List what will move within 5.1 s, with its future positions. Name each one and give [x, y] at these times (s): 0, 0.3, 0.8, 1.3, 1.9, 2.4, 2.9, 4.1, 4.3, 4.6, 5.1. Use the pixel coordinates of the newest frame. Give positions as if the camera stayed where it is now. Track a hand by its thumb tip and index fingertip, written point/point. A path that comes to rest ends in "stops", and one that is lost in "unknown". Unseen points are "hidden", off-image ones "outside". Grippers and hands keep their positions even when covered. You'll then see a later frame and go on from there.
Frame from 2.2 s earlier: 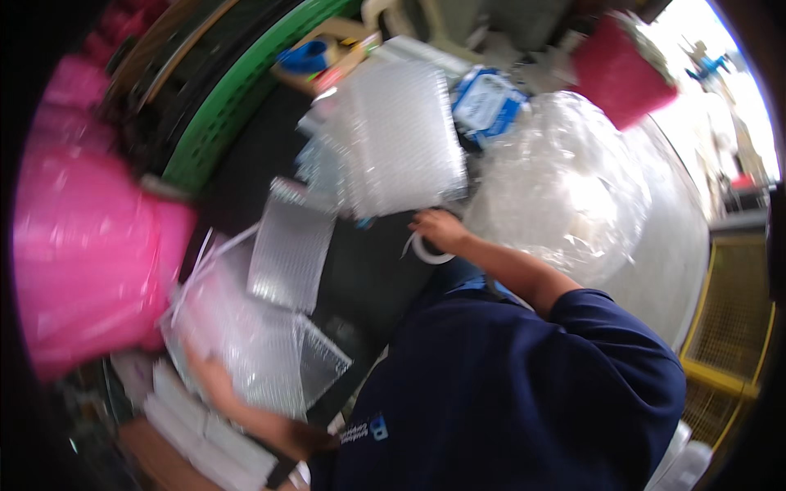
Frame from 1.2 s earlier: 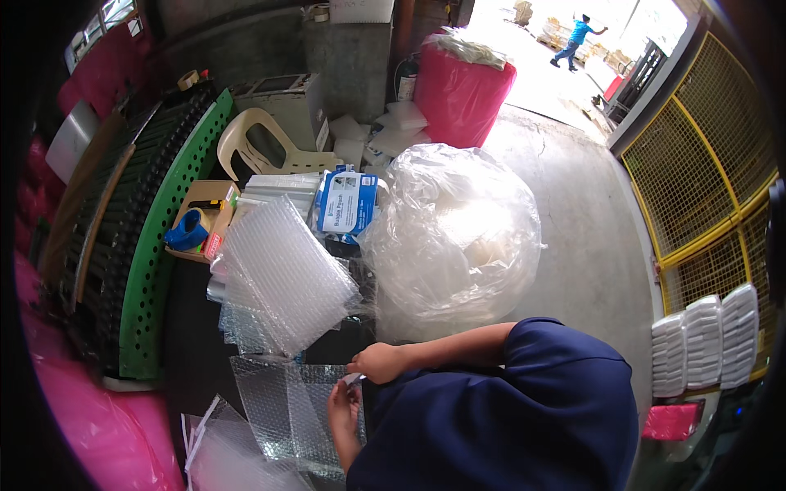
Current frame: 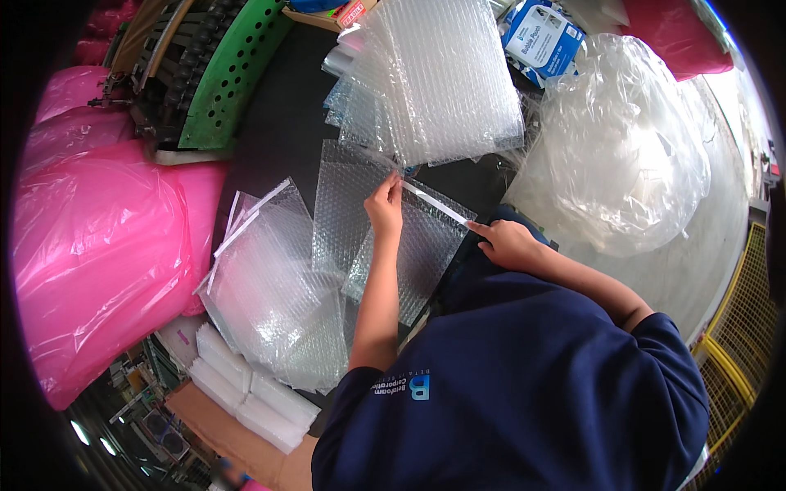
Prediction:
clear bubble wrap pouch: [409, 252] [409, 252] [410, 250] [411, 250] [411, 249] [400, 251] [396, 253] [401, 249] [404, 248] [313, 287] [290, 312]
clear bubble wrap pouch: [348, 209] [348, 209] [348, 209] [348, 209] [348, 209] [348, 209] [348, 209] [348, 209] [348, 209] [348, 209] [379, 234]
left hand: [398, 182]/[394, 170] [399, 180]/[378, 161] [398, 179]/[368, 158] [398, 180]/[374, 160] [400, 179]/[376, 160] [450, 204]/[440, 207] [440, 199]/[428, 197] [438, 204]/[419, 195] [388, 257]/[348, 254] [304, 318]/[287, 314] [420, 228]/[398, 211]
right hand: [484, 245]/[472, 224] [483, 242]/[470, 218] [484, 241]/[472, 217] [482, 239]/[471, 213] [482, 239]/[472, 212] [476, 214]/[478, 211] [452, 202]/[451, 197] [449, 183]/[444, 182] [449, 188]/[439, 182] [445, 201]/[438, 185] [455, 190]/[466, 173]

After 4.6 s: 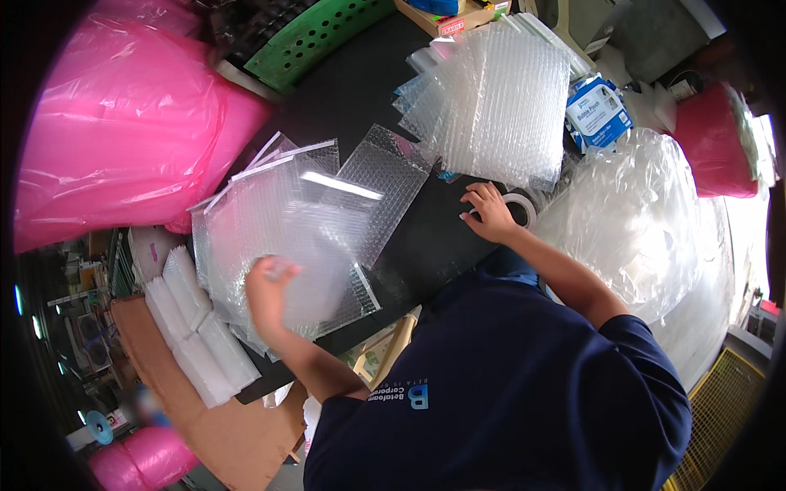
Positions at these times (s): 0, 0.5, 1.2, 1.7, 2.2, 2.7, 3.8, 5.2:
white double-sided tape roll: [517, 211] [513, 212] [506, 218] [508, 226] [533, 252] [520, 258] hidden [505, 225]
clear bubble wrap pouch: [316, 249] [283, 266] stops
clear bubble wrap pouch: [382, 190] [398, 222] [448, 242] [448, 242] [448, 242] [448, 242] [448, 242] [405, 241]
left hand: [299, 272]/[282, 262] [435, 232]/[420, 211] [455, 217]/[455, 220] [438, 220]/[437, 225] [437, 223]/[435, 220] [430, 196]/[425, 195] [434, 178]/[433, 190] [463, 219]/[449, 211]
right hand: [466, 215]/[465, 199] [477, 210]/[492, 199] [488, 237]/[489, 210] [520, 225]/[519, 208] [534, 256]/[522, 242] [523, 262]/[513, 254] [514, 261]/[506, 254] [487, 206]/[484, 196]

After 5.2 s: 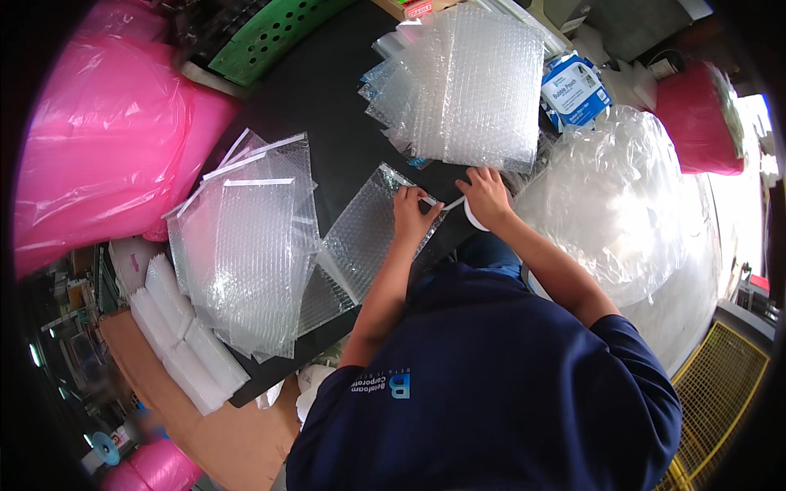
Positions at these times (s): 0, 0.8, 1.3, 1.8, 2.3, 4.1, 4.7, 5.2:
white double-sided tape roll: [483, 210] [493, 209] [493, 209] [493, 209] [487, 206] [520, 208] [465, 207] [458, 215]
clear bubble wrap pouch: [378, 231] [376, 234] [384, 232] [377, 225] [205, 163] [314, 119] stops
left hand: [439, 205]/[424, 197] [441, 209]/[425, 192] [442, 204]/[426, 189] [402, 254]/[396, 226] [228, 197]/[219, 199] [366, 254]/[346, 219] [423, 258]/[401, 223] [434, 225]/[436, 219]
right hand: [463, 191]/[460, 181] [449, 212]/[453, 213] [457, 192]/[456, 193] [449, 188]/[434, 193] [480, 204]/[461, 193] [522, 200]/[511, 194] [471, 200]/[461, 193] [461, 217]/[447, 211]

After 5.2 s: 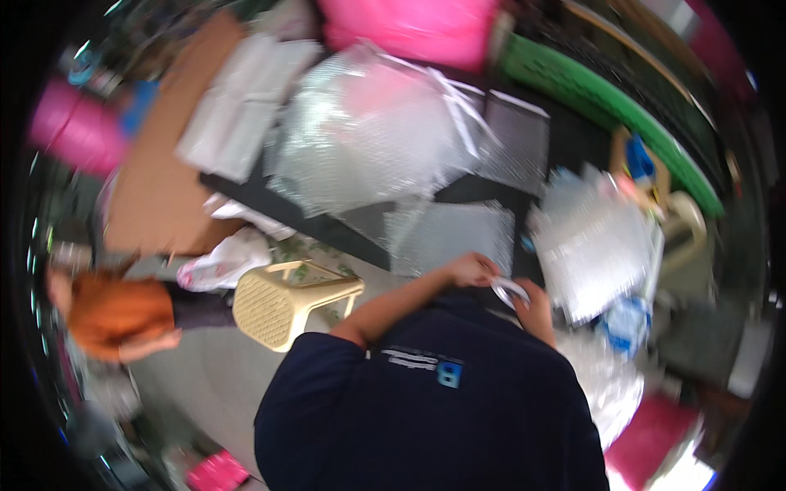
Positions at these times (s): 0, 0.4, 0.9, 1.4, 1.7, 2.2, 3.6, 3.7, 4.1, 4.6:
white double-sided tape roll: [511, 293] [514, 307] hidden hidden hidden hidden [526, 303] [526, 303] [526, 303] [519, 308]
clear bubble wrap pouch: [451, 238] [451, 238] [451, 238] [451, 238] [451, 238] [451, 238] [445, 242] [448, 238] [456, 230] [410, 124]
left hand: [492, 280]/[495, 279] [493, 247]/[495, 240] [504, 214]/[509, 208] [505, 215]/[509, 210] [505, 216]/[509, 211] [502, 231]/[506, 222] [500, 272]/[504, 259] [488, 283]/[501, 252] [467, 252]/[478, 229] [443, 145]/[445, 120]
right hand: [517, 296]/[515, 284] [511, 302]/[514, 289] [500, 303]/[504, 291] [497, 299]/[502, 291] [497, 297]/[501, 292] [494, 297]/[499, 295] [513, 278]/[513, 273] [514, 281]/[515, 269] [527, 288]/[524, 267] [526, 297]/[526, 288]

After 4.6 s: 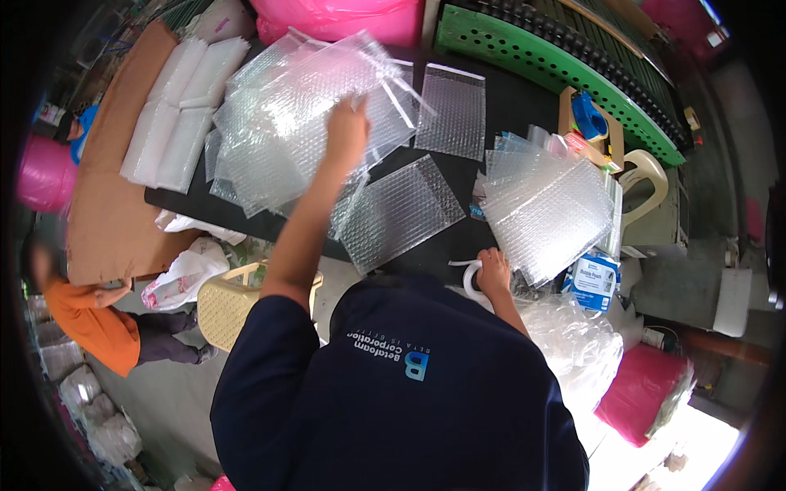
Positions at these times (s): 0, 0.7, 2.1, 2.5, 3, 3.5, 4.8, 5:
white double-sided tape roll: [478, 280] [456, 282] [450, 288] [462, 277] [478, 264] stops
clear bubble wrap pouch: [399, 214] [399, 214] [399, 214] [399, 214] [381, 216] [368, 233] [367, 236] [374, 233]
left hand: [372, 124]/[372, 98] [447, 259]/[444, 260] [444, 197]/[446, 188] [444, 197]/[445, 186] [444, 239]/[435, 227] [444, 238]/[440, 222] [393, 232]/[377, 192] [386, 228]/[370, 192]
right hand: [483, 268]/[481, 258] [464, 286]/[467, 274] [445, 291]/[450, 269] [443, 290]/[450, 270] [469, 256]/[475, 248] [451, 239]/[453, 239] [454, 245]/[472, 232] [451, 246]/[471, 238]

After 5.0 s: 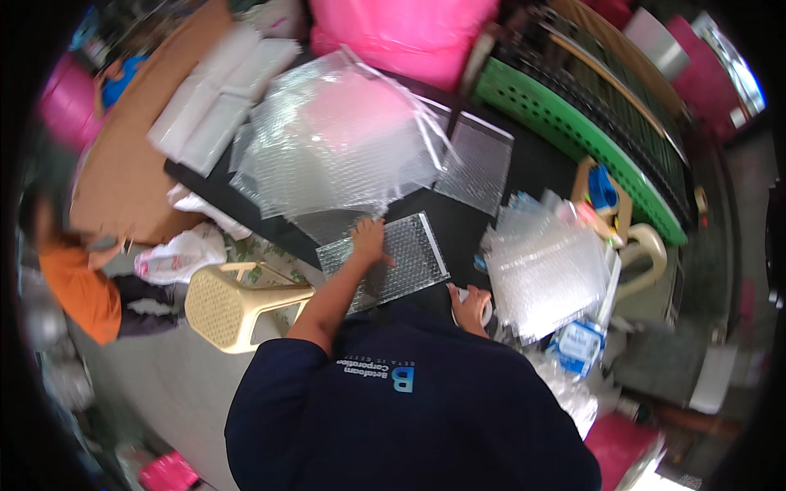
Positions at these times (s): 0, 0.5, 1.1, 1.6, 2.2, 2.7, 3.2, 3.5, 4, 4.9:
white double-sided tape roll: [475, 308] [476, 307] [476, 310] [476, 310] [476, 310] [473, 310] [469, 316] [482, 334] [470, 323] [457, 334]
clear bubble wrap pouch: [383, 263] [381, 113] [423, 157] stops
clear bubble wrap pouch: hidden [552, 277] [548, 279] [553, 181] [456, 216] [461, 206] [468, 208] [426, 265] [417, 271] [417, 271]
left hand: [392, 261]/[384, 223] [332, 101]/[321, 72] [434, 277]/[440, 254] [400, 256]/[399, 242] [422, 259]/[438, 229] [440, 237]/[457, 214] [440, 223]/[461, 211] [402, 298]/[416, 289] [454, 299]/[447, 310] [464, 260]/[464, 259]
right hand: [449, 290]/[470, 286] [435, 299]/[465, 287] [556, 295]/[571, 312] [535, 248]/[556, 236] [460, 264]/[459, 240] [475, 314]/[478, 292] [474, 305]/[474, 295] [487, 340]/[488, 328] [471, 331]/[475, 321] [453, 334]/[460, 318]

